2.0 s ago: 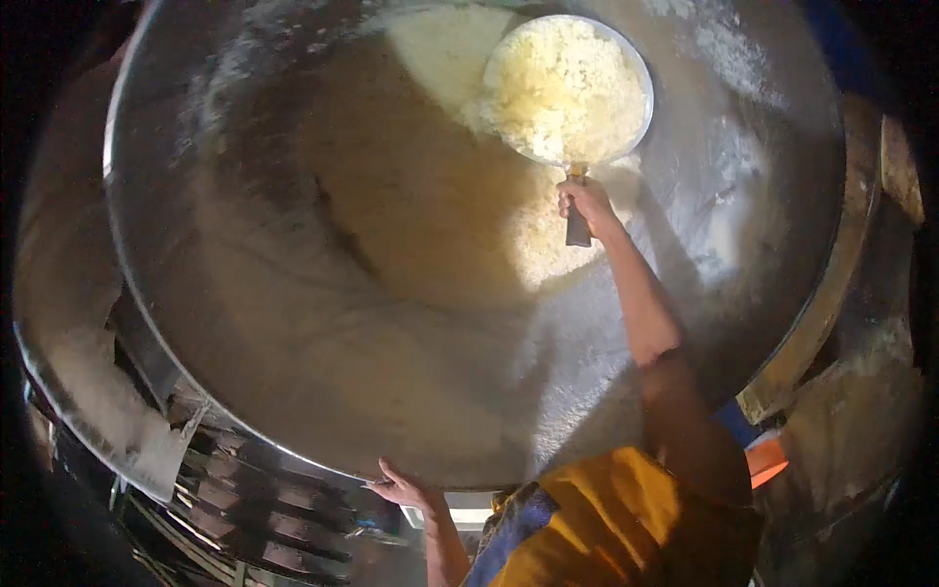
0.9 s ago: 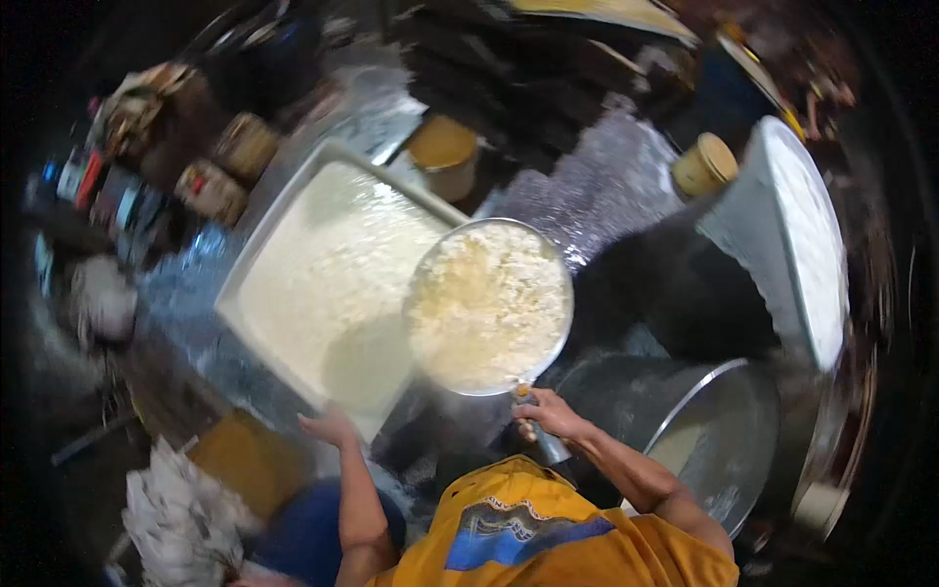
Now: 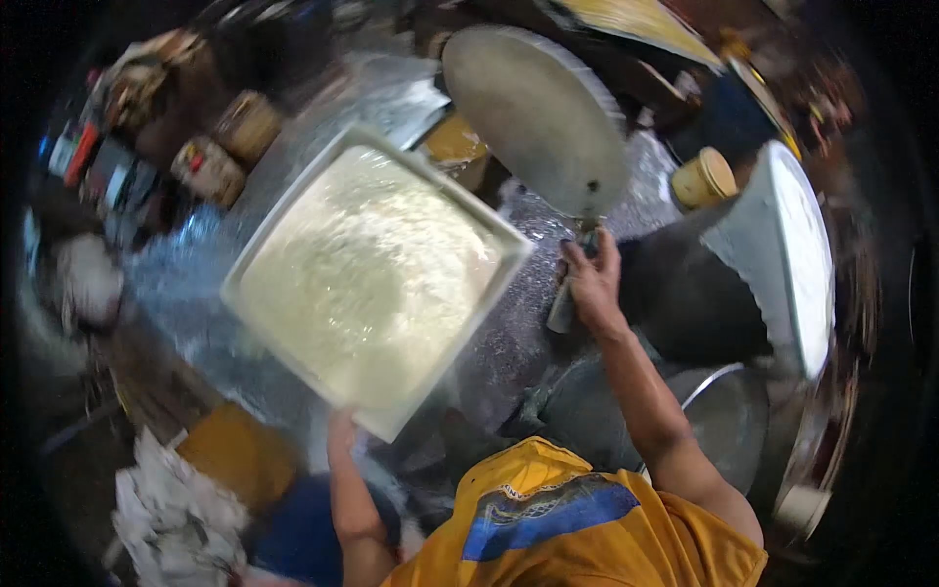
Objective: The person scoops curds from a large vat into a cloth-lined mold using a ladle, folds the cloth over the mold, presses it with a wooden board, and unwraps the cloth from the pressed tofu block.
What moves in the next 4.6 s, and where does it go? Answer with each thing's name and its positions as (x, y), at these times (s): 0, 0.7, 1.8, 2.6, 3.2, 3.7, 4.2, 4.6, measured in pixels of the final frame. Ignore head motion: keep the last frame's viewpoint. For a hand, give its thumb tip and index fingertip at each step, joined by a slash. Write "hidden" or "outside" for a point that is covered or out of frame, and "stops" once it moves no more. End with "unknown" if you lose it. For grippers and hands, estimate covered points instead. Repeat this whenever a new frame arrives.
large metal ladle: (537, 122) (546, 401) (773, 515) (91, 404) (139, 347) (86, 295) (157, 416) (568, 516)
left hand: (356, 405)/(347, 396) (555, 255)/(567, 221) outside (144, 357)/(157, 352) (154, 371)/(155, 371) (160, 365)/(170, 359) (163, 404)/(174, 390) (356, 553)/(332, 506)
right hand: (568, 244)/(578, 230) (551, 365)/(551, 362) (723, 539)/(720, 540) (127, 492)/(131, 494) (146, 369)/(149, 371) (98, 323)/(97, 319) (184, 442)/(190, 447) (570, 483)/(569, 475)

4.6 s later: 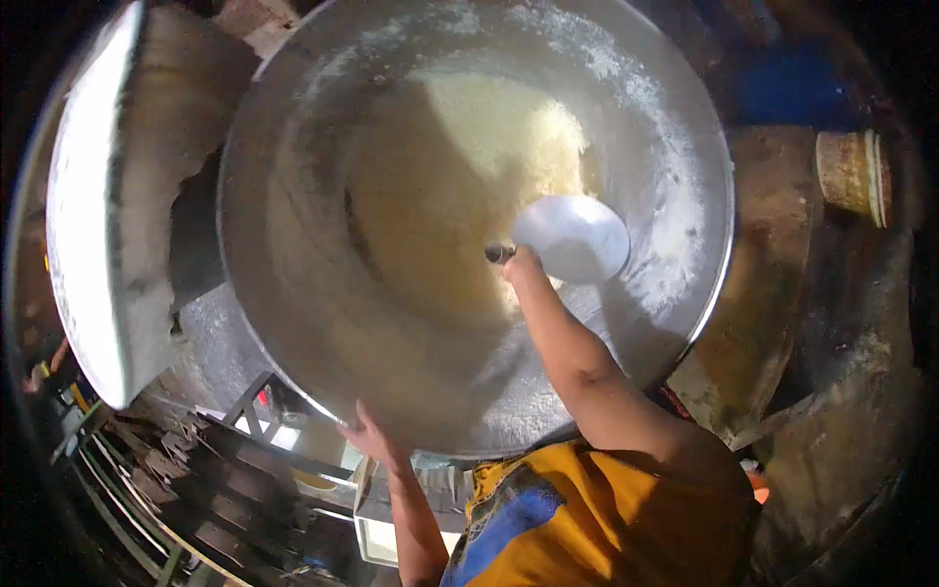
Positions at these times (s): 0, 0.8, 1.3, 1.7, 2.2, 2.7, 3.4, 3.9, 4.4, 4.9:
large metal ladle: (569, 239) (492, 78) (414, 119) (355, 284) (382, 464) (359, 453) (342, 175) (554, 163) (494, 124) (439, 171)
left hand: (360, 403)/(345, 403) (395, 251)/(376, 265) (377, 243)/(374, 250) (427, 358)/(423, 368) (420, 391)/(415, 378) (416, 372)/(415, 368) (377, 319)/(374, 328) (374, 218)/(360, 224) (361, 225)/(348, 233) (358, 232)/(338, 240)
right hand: (520, 241)/(516, 242) (501, 120)/(503, 121) (461, 148)/(464, 149) (417, 281)/(416, 279) (403, 436)/(400, 428) (382, 431)/(382, 424) (388, 235)/(393, 233) (512, 185)/(523, 187) (486, 163)/(490, 160) (460, 201)/(463, 204)

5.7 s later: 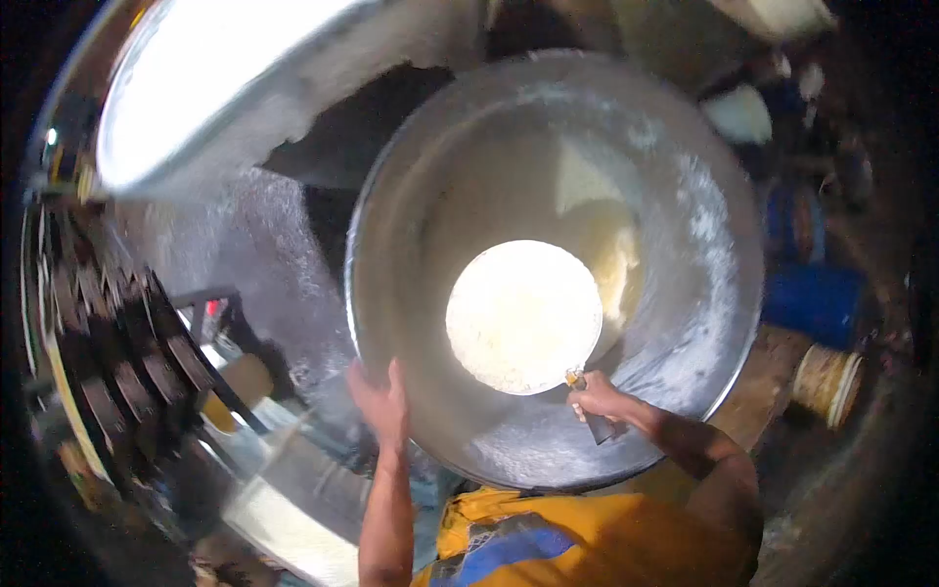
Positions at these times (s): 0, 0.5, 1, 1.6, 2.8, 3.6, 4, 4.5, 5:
large metal ladle: (524, 317) (406, 419) (338, 566) (303, 550) (631, 273) (507, 209) (517, 236) (353, 495) (336, 561)
left hand: (390, 366)/(360, 357) (338, 532)/(322, 532) (422, 553)/(423, 549) (416, 562)/(414, 559) (386, 334)/(360, 320) (381, 354)/(351, 346) (400, 342)/(374, 334) (339, 549)/(333, 552) (415, 568)/(414, 561)
right hand: (571, 398)/(570, 392) (523, 498)/(525, 488) (386, 575)/(390, 573) (336, 549)/(340, 543) (588, 317)/(592, 325) (511, 287)/(515, 290) (598, 321)/(588, 310) (460, 538)/(469, 538) (381, 563)/(384, 564)

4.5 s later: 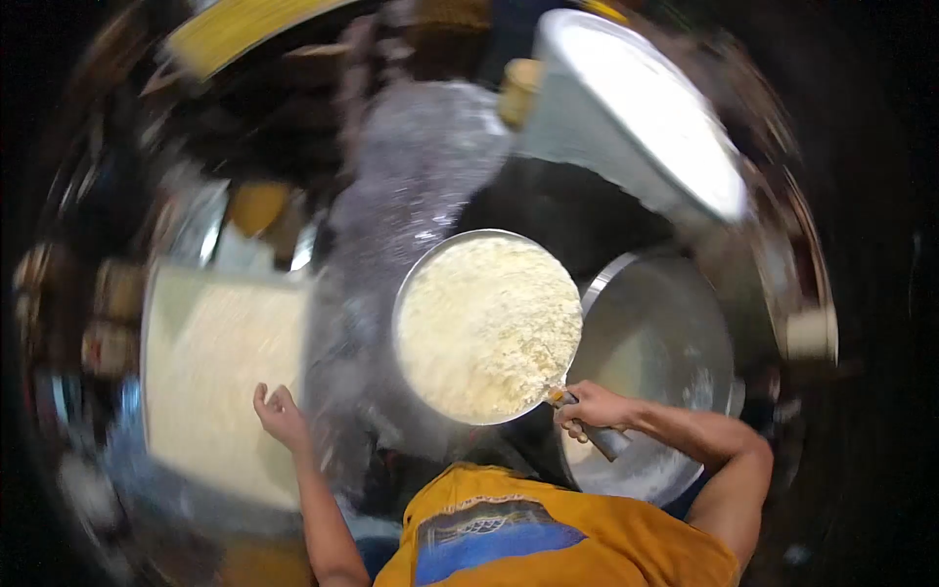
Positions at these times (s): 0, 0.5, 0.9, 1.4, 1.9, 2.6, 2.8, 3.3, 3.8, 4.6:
large metal ladle: (489, 327) (175, 432) (163, 455) (107, 325) (718, 250) (546, 401) (519, 400) (546, 364) (628, 325) (218, 423)
left hand: (279, 387)/(259, 384) (267, 493)/(265, 487) (273, 493)/(270, 485) (262, 490)/(261, 487) (367, 350)/(346, 328) (560, 287)/(545, 273) (552, 284)/(542, 265) (547, 311)/(530, 296) (479, 353)/(463, 342) (371, 425)/(376, 411)
right hand: (557, 418)/(564, 422) (296, 445)/(301, 448) (286, 414)/(292, 416) (263, 300)/(263, 282) (624, 323)/(625, 327) (555, 441)/(557, 441) (549, 439)/(547, 442) (571, 421)/(564, 419) (645, 416)/(646, 417) (338, 435)/(345, 440)

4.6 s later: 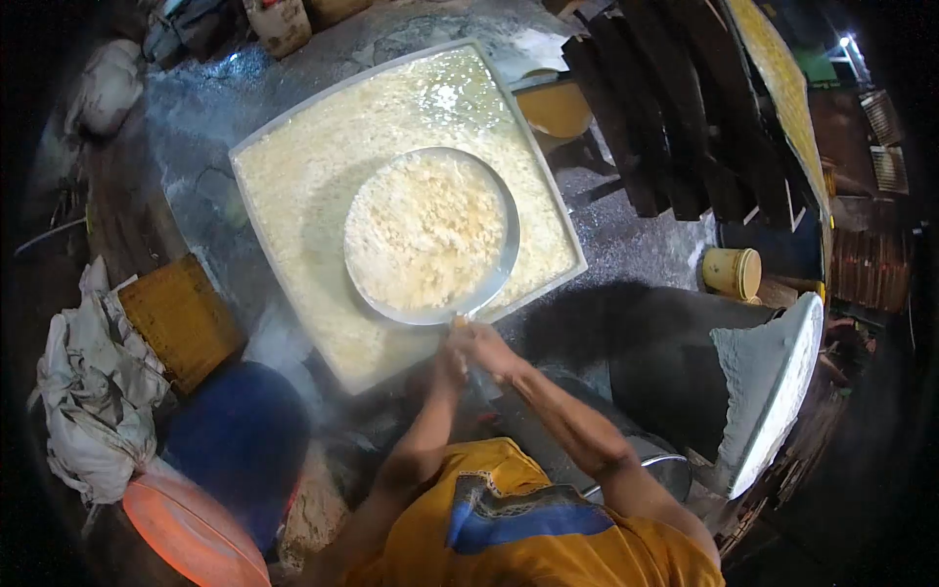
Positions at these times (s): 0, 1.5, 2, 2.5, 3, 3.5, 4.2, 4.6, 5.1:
large metal ladle: (431, 236) (658, 412) (644, 419) (633, 425) stops
thin white straining cloth: (408, 213) (408, 213) (408, 213) (416, 245) (439, 292) (445, 360) (434, 267) (416, 243) (404, 235)
left hand: (449, 337)/(465, 331) (347, 393)/(330, 387) (397, 357)/(386, 352) (389, 310)/(397, 291) (393, 379)/(399, 362) (267, 429)/(270, 417) (209, 294)/(218, 292) (255, 270)/(274, 266) (234, 178)/(244, 186)
right hand: (452, 340)/(450, 348) (663, 442)/(669, 442) (671, 442)/(674, 441) (545, 407)/(550, 394) (591, 278)/(572, 269) (702, 292)/(689, 281) (592, 123)/(586, 119) (518, 168)/(513, 172) (491, 47)/(492, 56)

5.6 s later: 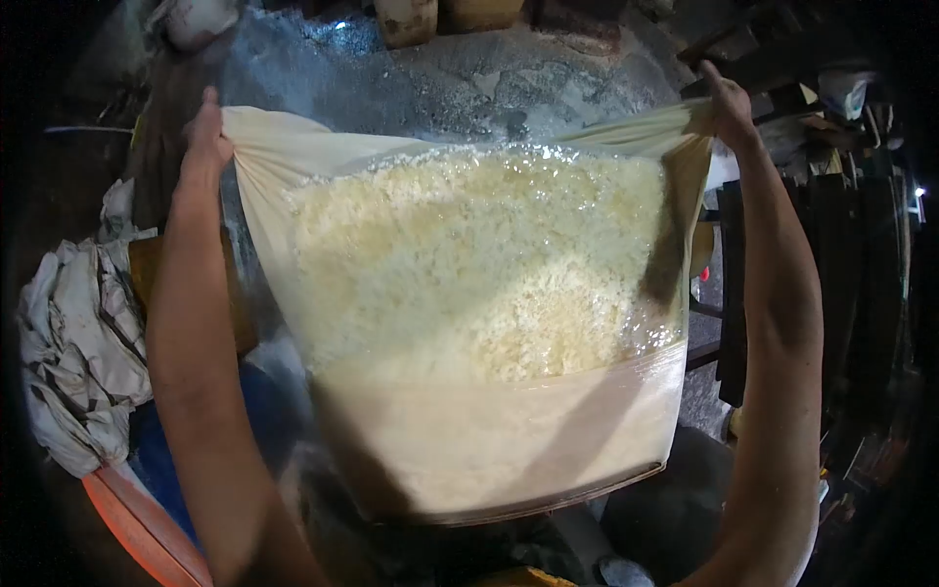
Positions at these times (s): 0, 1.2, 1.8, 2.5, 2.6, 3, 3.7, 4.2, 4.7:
thin white straining cloth: (484, 316) (509, 298) (521, 345) (573, 390) (571, 394) (546, 356) (631, 384) stops
yellow woven bamboo mat: (899, 274) (899, 274) (899, 274) (899, 274) (899, 274) (899, 274) (899, 274) (888, 306) (808, 376)
left hand: (226, 93)/(233, 106) (291, 198)/(293, 186) (222, 206)/(218, 210) (316, 454)/(314, 442) (317, 448)/(315, 439) (321, 434)/(317, 423) (576, 359)/(558, 321) (906, 273)/(899, 266) outside/(768, 538)
right hand: (698, 75)/(692, 69) (657, 147)/(664, 127) (795, 170)/(786, 170) (668, 415)/(671, 410) (675, 414)/(675, 409) (664, 411)/(661, 405) (635, 442)/(647, 425) (665, 432)/(666, 429) (816, 492)/(814, 475)

